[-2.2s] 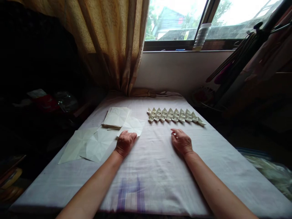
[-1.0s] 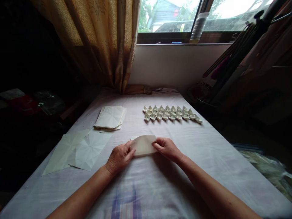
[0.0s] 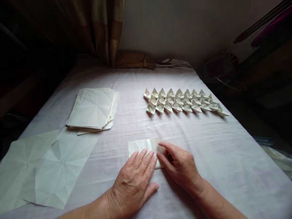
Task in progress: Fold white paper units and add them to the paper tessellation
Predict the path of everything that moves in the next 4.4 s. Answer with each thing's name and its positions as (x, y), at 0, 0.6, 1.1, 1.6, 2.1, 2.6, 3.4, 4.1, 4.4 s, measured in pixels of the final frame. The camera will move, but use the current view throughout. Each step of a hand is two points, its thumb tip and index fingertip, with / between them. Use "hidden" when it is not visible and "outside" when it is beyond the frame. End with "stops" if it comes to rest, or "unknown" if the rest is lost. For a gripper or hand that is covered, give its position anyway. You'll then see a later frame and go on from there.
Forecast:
left hand: (160, 185)/(159, 159) (158, 181)/(159, 158) (156, 180)/(160, 158) (158, 180)/(158, 158) (156, 176)/(159, 158) (158, 178)/(158, 158) (157, 181)/(161, 162) (136, 198)/(144, 172) (125, 187)/(133, 173)
right hand: (162, 151)/(159, 145) (160, 152)/(158, 150) (161, 151)/(158, 148) (161, 150)/(158, 147) (161, 149)/(158, 145) (160, 151)/(158, 145) (166, 160)/(158, 146) stops

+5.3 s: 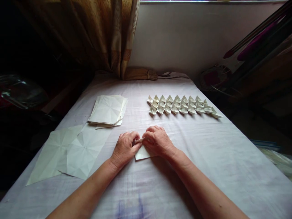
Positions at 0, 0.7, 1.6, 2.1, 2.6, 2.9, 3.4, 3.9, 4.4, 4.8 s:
white paper sheet: (145, 150) (149, 150) (146, 135) (147, 132) (146, 133) (147, 132) (146, 132) (148, 133) (146, 133) (146, 133)
left hand: (140, 142)/(138, 142) (140, 140)/(140, 144) (135, 139)/(139, 135) (136, 142)/(138, 135) (137, 142)/(137, 137) (151, 138)/(141, 132) (140, 142)/(138, 137) (136, 142)/(137, 136) (133, 144)/(136, 137) (137, 144)/(137, 145)
right hand: (143, 140)/(143, 139) (149, 135)/(149, 138) (141, 125)/(142, 127) (138, 135)/(136, 126) (154, 137)/(151, 125) (153, 138)/(151, 125) (160, 137)/(156, 126) (139, 155)/(136, 138) (160, 154)/(156, 139) (159, 153)/(156, 138)

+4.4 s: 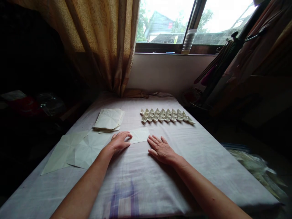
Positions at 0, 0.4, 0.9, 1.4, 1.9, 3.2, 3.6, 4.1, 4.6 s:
white paper sheet: (139, 135) (139, 135) (141, 135) (141, 143) stops
left hand: (128, 144)/(131, 138) (131, 143)/(131, 144) (134, 144)/(133, 147) (132, 150)/(137, 148) (134, 146)/(135, 140) (144, 158)/(144, 147) (144, 158)/(144, 147) (144, 158)/(145, 148) (144, 158)/(146, 148)
right hand: (149, 150)/(147, 140) (148, 150)/(146, 139) (143, 145)/(140, 142) (152, 148)/(147, 147) (149, 143)/(148, 140) (148, 143)/(147, 135) (146, 146)/(145, 139) (150, 153)/(148, 145) (147, 145)/(146, 138)

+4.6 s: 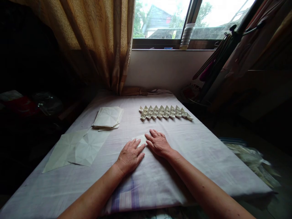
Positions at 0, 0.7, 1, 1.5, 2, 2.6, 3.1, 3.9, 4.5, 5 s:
white paper sheet: (140, 141) (140, 141) (142, 142) (140, 141) (139, 141) (142, 139) (142, 142) (138, 148) (135, 148) (135, 147)
left hand: (143, 154)/(145, 145) (143, 155)/(145, 145) (142, 157)/(143, 147) (135, 160)/(137, 150) (135, 158)/(137, 150) (141, 144)/(141, 147) (138, 146)/(140, 149) (132, 158)/(135, 156) (131, 157)/(136, 151) (130, 159)/(133, 153)
right hand: (146, 141)/(145, 135) (151, 151)/(148, 144) (152, 150)/(149, 145) (149, 152)/(147, 144) (151, 154)/(147, 143) (150, 152)/(146, 143) (150, 146)/(146, 141) (143, 147)/(144, 148) (139, 143)/(141, 145) (140, 142)/(142, 145)

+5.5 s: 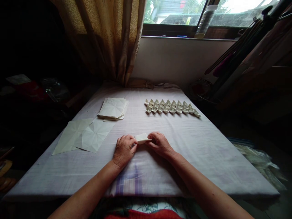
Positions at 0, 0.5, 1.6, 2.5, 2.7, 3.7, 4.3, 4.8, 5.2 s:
white paper sheet: (142, 139) (142, 143) (142, 143) (142, 143) (142, 143) (140, 143) (140, 144) (139, 143) (143, 143)
left hand: (136, 144)/(137, 145) (137, 146)/(136, 149) (139, 151)/(142, 145) (139, 151)/(142, 146) (139, 151)/(142, 145) (138, 155)/(142, 147) (133, 154)/(139, 150) (133, 149)/(136, 148) (139, 147)/(139, 147)
right hand: (148, 141)/(147, 140) (148, 144)/(149, 147) (146, 141)/(149, 146) (146, 141)/(147, 141) (145, 142)/(147, 143) (146, 153)/(140, 146) (148, 155)/(141, 147) (146, 153)/(141, 147) (147, 146)/(144, 137)

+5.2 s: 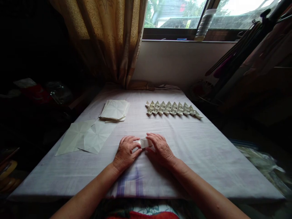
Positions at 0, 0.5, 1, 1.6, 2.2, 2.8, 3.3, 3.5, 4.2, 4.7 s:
white paper sheet: (144, 144) (149, 145) (150, 145) (148, 143) (148, 146) stops
left hand: (140, 148)/(140, 148) (141, 150)/(144, 149) (144, 153)/(148, 153) (143, 154)/(147, 153) (141, 155)/(147, 153) (139, 154)/(147, 150) (140, 153)/(146, 150) (139, 153)/(146, 150) stops
right hand: (148, 147)/(145, 138) (158, 148)/(153, 151) (157, 152)/(154, 153) (152, 146)/(150, 147) (149, 145)/(146, 144) (148, 145)/(145, 141) (148, 141)/(145, 142) stops

